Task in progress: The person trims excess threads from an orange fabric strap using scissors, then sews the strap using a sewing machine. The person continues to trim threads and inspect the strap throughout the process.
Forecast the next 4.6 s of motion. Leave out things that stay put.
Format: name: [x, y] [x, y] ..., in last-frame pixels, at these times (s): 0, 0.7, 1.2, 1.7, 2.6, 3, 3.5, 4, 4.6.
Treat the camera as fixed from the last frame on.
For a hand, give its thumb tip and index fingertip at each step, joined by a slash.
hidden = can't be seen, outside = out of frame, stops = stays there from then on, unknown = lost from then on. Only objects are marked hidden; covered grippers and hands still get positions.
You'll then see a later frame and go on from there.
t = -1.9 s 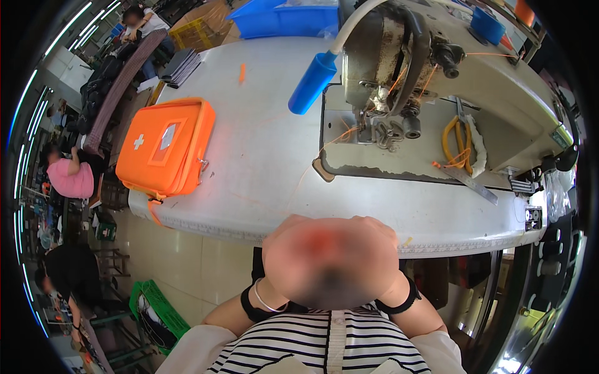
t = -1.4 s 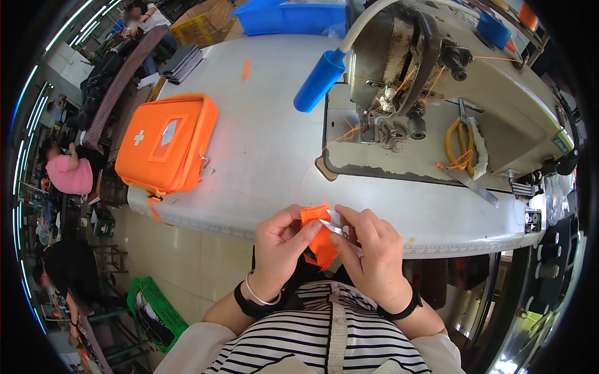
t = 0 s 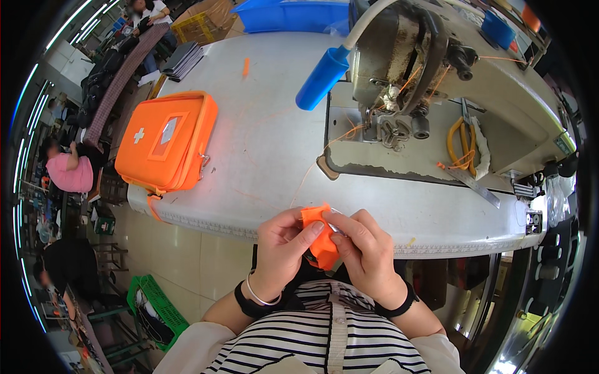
orange fabric strap: [321, 238] [310, 235] [297, 269] [337, 289] [384, 238] [350, 238] [320, 227] [325, 223] [317, 223]
small metal thread snips: [338, 231] [335, 230] [345, 253] [354, 276] [406, 232] [367, 223] [347, 211] [361, 200] [334, 207]
left hand: [318, 224]/[322, 209] [307, 220]/[312, 206] [295, 262]/[297, 244] [333, 276]/[338, 258] [386, 220]/[389, 212] [353, 216]/[355, 212] [315, 207]/[322, 199] [315, 207]/[326, 196] [309, 203]/[320, 189]
right hand: [335, 237]/[327, 213] [329, 232]/[324, 205] [318, 262]/[304, 246] [348, 282]/[349, 265] [397, 235]/[405, 208] [361, 230]/[365, 205] [335, 221]/[346, 185] [331, 206]/[338, 206] [330, 215]/[332, 184]

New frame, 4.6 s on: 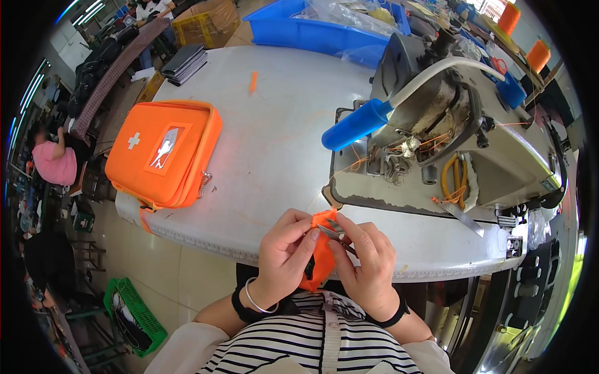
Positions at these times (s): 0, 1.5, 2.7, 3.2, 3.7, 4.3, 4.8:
left hand: [315, 232]/[326, 219] [319, 236]/[327, 225] [321, 238]/[330, 225] [315, 235]/[324, 226] [320, 236]/[329, 224] [318, 238]/[324, 224] [321, 240]/[328, 232]
right hand: [333, 243]/[340, 216] [328, 243]/[338, 228] [327, 247]/[337, 241] [328, 244]/[342, 230] [328, 245]/[342, 227] [335, 246]/[327, 223] [329, 246]/[330, 225]

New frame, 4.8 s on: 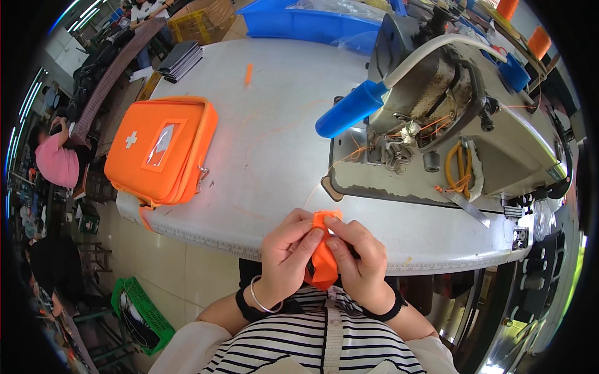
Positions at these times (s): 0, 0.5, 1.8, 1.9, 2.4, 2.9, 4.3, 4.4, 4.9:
orange fabric strap: [323, 252] [321, 250] [322, 249] [323, 251] [320, 249] [340, 274] [340, 312] [340, 309] [330, 286]
small metal thread snips: [333, 235] [341, 237] [333, 234] [333, 234] [356, 254] [355, 290] [377, 284] [378, 280] [361, 266]
left hand: [320, 233]/[328, 225] [316, 230]/[322, 220] [317, 232]/[323, 218] [319, 235]/[328, 225] [314, 233]/[322, 218] [327, 285]/[341, 271] [334, 296]/[336, 295] [335, 294]/[337, 292] [327, 270]/[326, 265]
right hand: [329, 238]/[329, 217] [334, 241]/[342, 211] [333, 241]/[327, 215] [332, 238]/[331, 215] [326, 251]/[341, 235] [327, 286]/[337, 270] [354, 291]/[352, 291] [352, 287]/[349, 287] [339, 266]/[343, 264]

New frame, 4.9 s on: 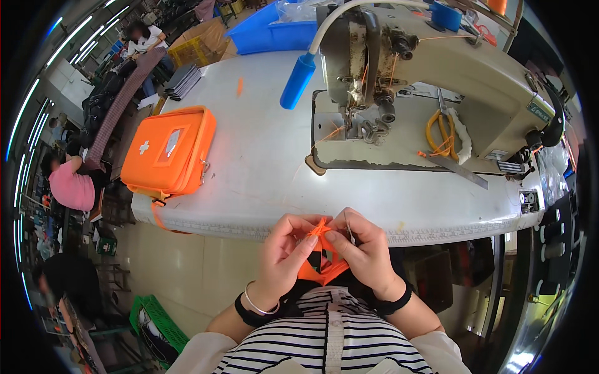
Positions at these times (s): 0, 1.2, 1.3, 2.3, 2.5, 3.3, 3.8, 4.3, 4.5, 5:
orange fabric strap: [321, 254] [303, 241] [303, 242] [319, 246] [309, 242] [309, 242] [313, 240] [315, 244] [319, 247] [308, 239]
small metal thread snips: [351, 233] [316, 226] [317, 226] [345, 222] [330, 225] [320, 226] [322, 224] [348, 240] [353, 224] [320, 230]
left hand: [315, 236]/[314, 233] [294, 225]/[297, 226] [294, 226]/[296, 225] [306, 234]/[304, 229] [296, 228]/[296, 223] [294, 226]/[296, 221] [300, 228]/[301, 218] [309, 234]/[309, 224] [303, 230]/[305, 226] [298, 227]/[298, 223]
right hand: [329, 234]/[332, 232] [320, 236]/[324, 214] [318, 236]/[323, 215] [323, 232]/[323, 230] [320, 236]/[328, 218] [332, 240]/[330, 212] [329, 235]/[329, 214] [325, 239]/[327, 231] [327, 233]/[327, 233] [325, 239]/[328, 221]

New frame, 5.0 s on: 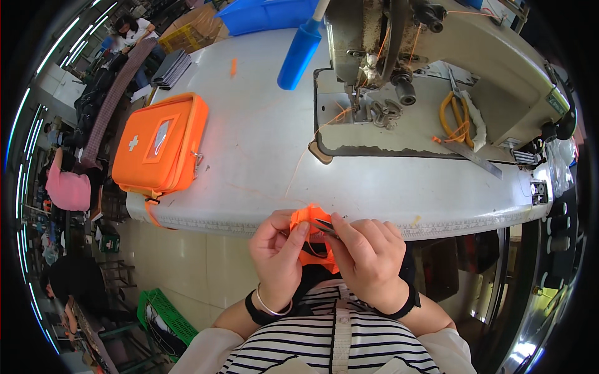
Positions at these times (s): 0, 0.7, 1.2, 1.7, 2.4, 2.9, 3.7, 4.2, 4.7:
orange fabric strap: [315, 238] [325, 241] [319, 251] [323, 266] [326, 287] [338, 287] [322, 244] [315, 240] [325, 246]
small metal thread snips: [328, 228] [339, 222] [400, 203] [438, 240] [404, 269] [399, 253] [394, 237] [338, 273] [383, 236]
left hand: [304, 225]/[304, 220] [312, 231]/[309, 225] [273, 218]/[278, 207] [230, 211]/[234, 191] [286, 255]/[291, 240] [314, 262]/[322, 250] [309, 244]/[314, 247] [304, 239]/[304, 238] [305, 238]/[308, 240]
right hand: [334, 237]/[338, 218] [333, 232]/[341, 214] [370, 209]/[376, 219] [396, 249]/[404, 245] [363, 281]/[369, 271] [367, 255]/[363, 243] [353, 241]/[352, 231] [323, 246]/[321, 243] [346, 238]/[354, 235]

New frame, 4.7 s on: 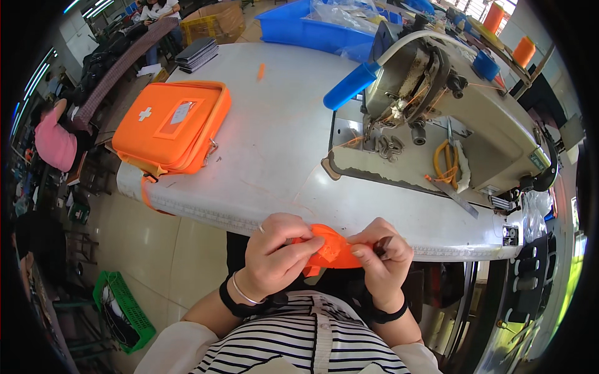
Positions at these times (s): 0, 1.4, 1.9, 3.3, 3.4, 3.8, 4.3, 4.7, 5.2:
orange fabric strap: [329, 250] [330, 253] [332, 253] [336, 261] [336, 260] [329, 259] [325, 254] [323, 246] [332, 250]
small metal thread snips: [382, 247] [376, 256] [372, 258] [384, 242] [382, 248] [367, 269] [379, 235] [341, 287] [364, 243]
left hand: [310, 241]/[317, 242] [312, 247]/[323, 248] [315, 254]/[325, 250] [320, 261]/[323, 255] [319, 261]/[323, 255] [319, 257]/[323, 251] [315, 231]/[313, 222] [329, 233]/[328, 223] [331, 242]/[334, 229]
right hand: [350, 244]/[356, 243] [343, 250]/[349, 241] [342, 252]/[348, 245] [349, 245]/[353, 243] [347, 250]/[350, 247] [335, 260]/[342, 254] [363, 254]/[360, 238] [336, 275]/[324, 257] [344, 239]/[356, 232]

